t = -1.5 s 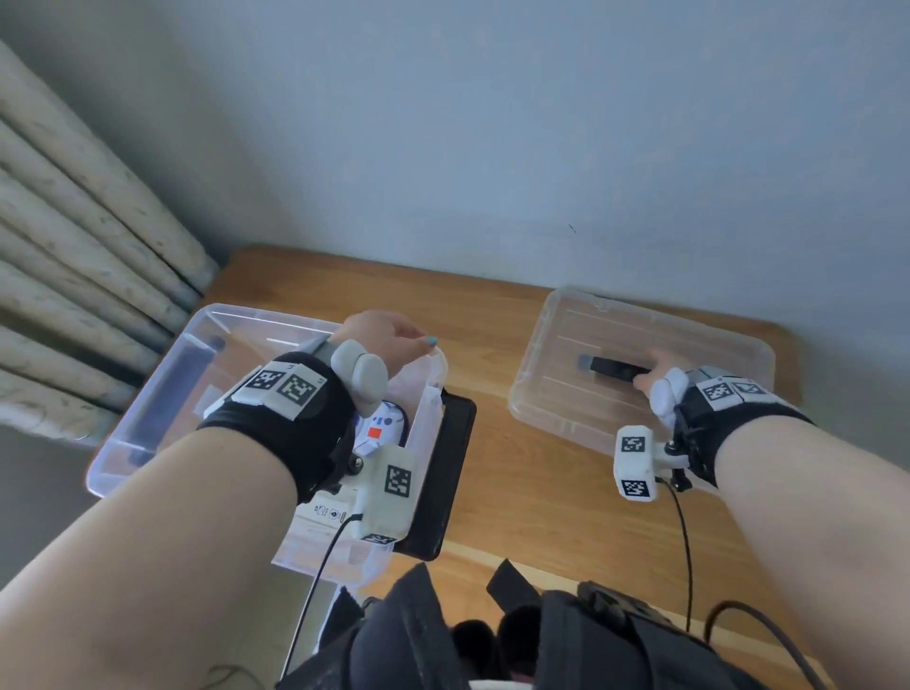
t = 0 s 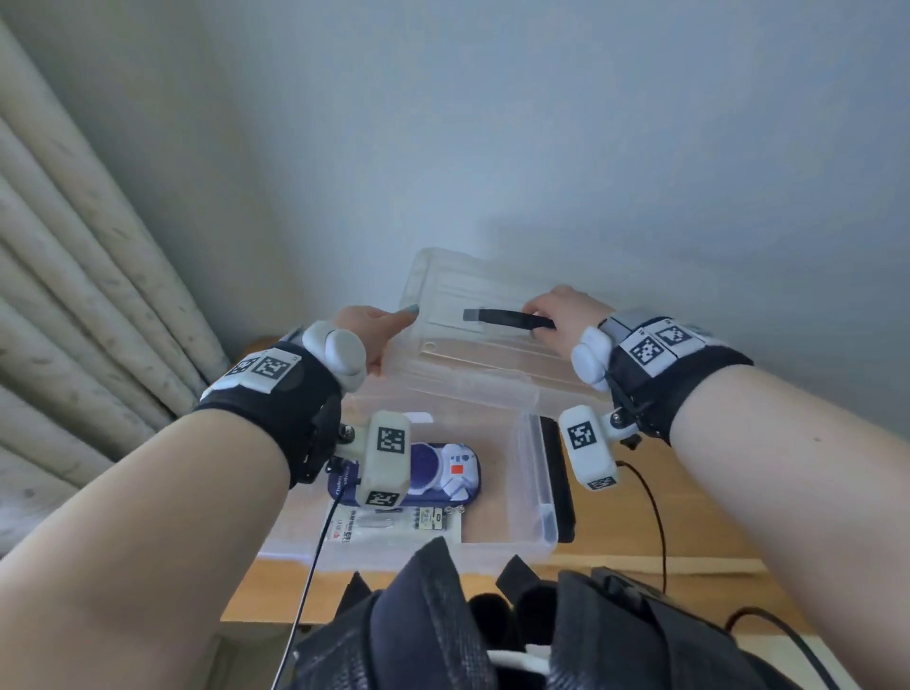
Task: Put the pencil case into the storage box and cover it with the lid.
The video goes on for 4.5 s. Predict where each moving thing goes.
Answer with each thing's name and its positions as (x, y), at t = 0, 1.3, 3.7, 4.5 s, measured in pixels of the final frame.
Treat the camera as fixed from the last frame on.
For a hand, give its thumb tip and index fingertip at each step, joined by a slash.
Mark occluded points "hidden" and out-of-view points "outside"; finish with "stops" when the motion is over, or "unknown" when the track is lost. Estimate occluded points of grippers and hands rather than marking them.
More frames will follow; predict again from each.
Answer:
clear plastic storage box: (419, 477) (419, 477) (368, 368) (678, 584)
clear lid with black handle: (512, 324) (489, 380) (370, 324) (650, 462)
left hand: (419, 303)/(406, 340) (385, 377)/(352, 390) (276, 328)/(251, 337) (484, 497)/(467, 497)
right hand: (534, 328)/(521, 316) (513, 373)/(505, 357) (462, 314)/(489, 320) (799, 472)/(807, 478)

